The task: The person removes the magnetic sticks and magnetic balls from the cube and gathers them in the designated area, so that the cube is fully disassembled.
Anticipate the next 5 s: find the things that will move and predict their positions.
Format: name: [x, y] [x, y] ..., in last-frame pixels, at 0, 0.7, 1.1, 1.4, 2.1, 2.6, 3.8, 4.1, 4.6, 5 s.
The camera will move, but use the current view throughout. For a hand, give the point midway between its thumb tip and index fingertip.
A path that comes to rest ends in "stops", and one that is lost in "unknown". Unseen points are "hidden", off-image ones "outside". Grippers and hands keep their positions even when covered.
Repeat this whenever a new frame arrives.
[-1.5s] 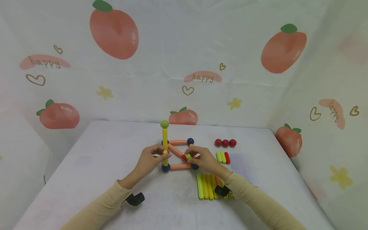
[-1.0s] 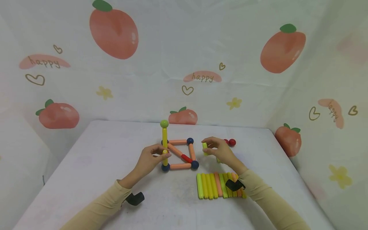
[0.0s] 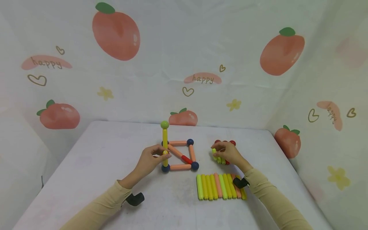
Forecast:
long yellow magnetic stick: [166, 159] [166, 159] [165, 159] [165, 159] [166, 159] [165, 159] [192, 151] [205, 151] [210, 155] [211, 156]
left hand: [167, 156] [167, 156] [167, 157] [167, 159] [159, 136] [164, 141] [163, 142] stops
right hand: [211, 153] [213, 154] [213, 154] [204, 151] [166, 155] [160, 159] [190, 144] [201, 147] [205, 151] [207, 151]

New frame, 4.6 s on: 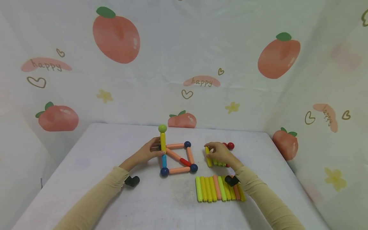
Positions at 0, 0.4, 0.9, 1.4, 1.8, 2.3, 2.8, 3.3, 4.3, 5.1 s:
long yellow magnetic stick: [209, 157] [210, 158] [206, 160] [196, 179] [195, 185] [195, 189] stops
green magnetic ball: [163, 128] [163, 128] [163, 128] [163, 128] [163, 128] [163, 128] [163, 128] [162, 129] [157, 141] [161, 151]
long yellow magnetic stick: [163, 143] [163, 143] [163, 143] [163, 143] [163, 143] [163, 143] [163, 143] [163, 144] [169, 151] [174, 157]
short blue magnetic stick: [164, 161] [164, 161] [164, 161] [164, 161] [164, 161] [164, 161] [164, 161] [164, 161] [180, 161] [185, 162]
long yellow magnetic stick: hidden hidden hidden hidden hidden hidden hidden hidden [158, 153] [162, 162]
right hand: [204, 152] [206, 153] [202, 153] [191, 172] [190, 177] [191, 180] [175, 171] [162, 174] [181, 169] [186, 163]

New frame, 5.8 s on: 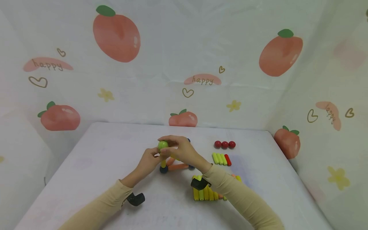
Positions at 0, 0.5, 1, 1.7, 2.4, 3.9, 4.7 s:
green magnetic ball: [163, 146] [212, 129] [243, 138] [240, 144] stops
right hand: [158, 147] [209, 129] [242, 138] [239, 143] [238, 145] [186, 151] [172, 157]

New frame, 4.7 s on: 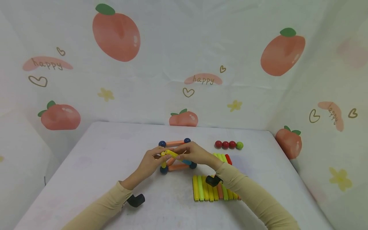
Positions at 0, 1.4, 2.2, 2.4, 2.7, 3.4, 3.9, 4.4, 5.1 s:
long yellow magnetic stick: [174, 155] [184, 148] [189, 181] [188, 184] [189, 186] stops
right hand: [172, 157] [180, 144] [185, 176] [184, 179] [184, 180] [186, 182] [187, 181] [187, 182] [189, 172]

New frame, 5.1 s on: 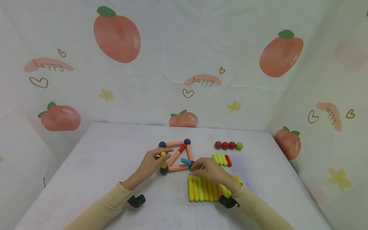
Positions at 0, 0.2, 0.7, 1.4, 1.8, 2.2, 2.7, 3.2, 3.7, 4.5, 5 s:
short blue magnetic stick: [186, 162] [185, 161] [185, 160] [186, 155] [197, 149] [213, 148] [214, 157] [212, 158] stops
left hand: [170, 154] [170, 154] [170, 155] [170, 154] [170, 154] [169, 154] [170, 154] [170, 154] [170, 153] [167, 161] [163, 160]
right hand: [189, 173] [186, 163] [180, 162] [183, 157] [194, 147] [210, 146] [213, 153] [211, 155] [211, 156] [177, 156] [161, 157]

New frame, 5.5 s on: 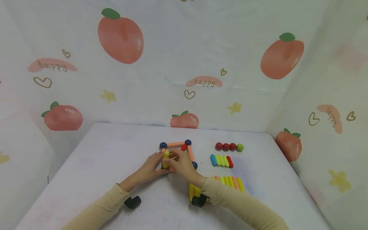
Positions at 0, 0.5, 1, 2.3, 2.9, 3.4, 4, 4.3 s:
long yellow magnetic stick: [166, 159] [170, 156] [184, 175] [187, 185] [187, 187] stops
right hand: [162, 157] [167, 153] [179, 168] [182, 178] [182, 179] [182, 181] [191, 166] [189, 165]

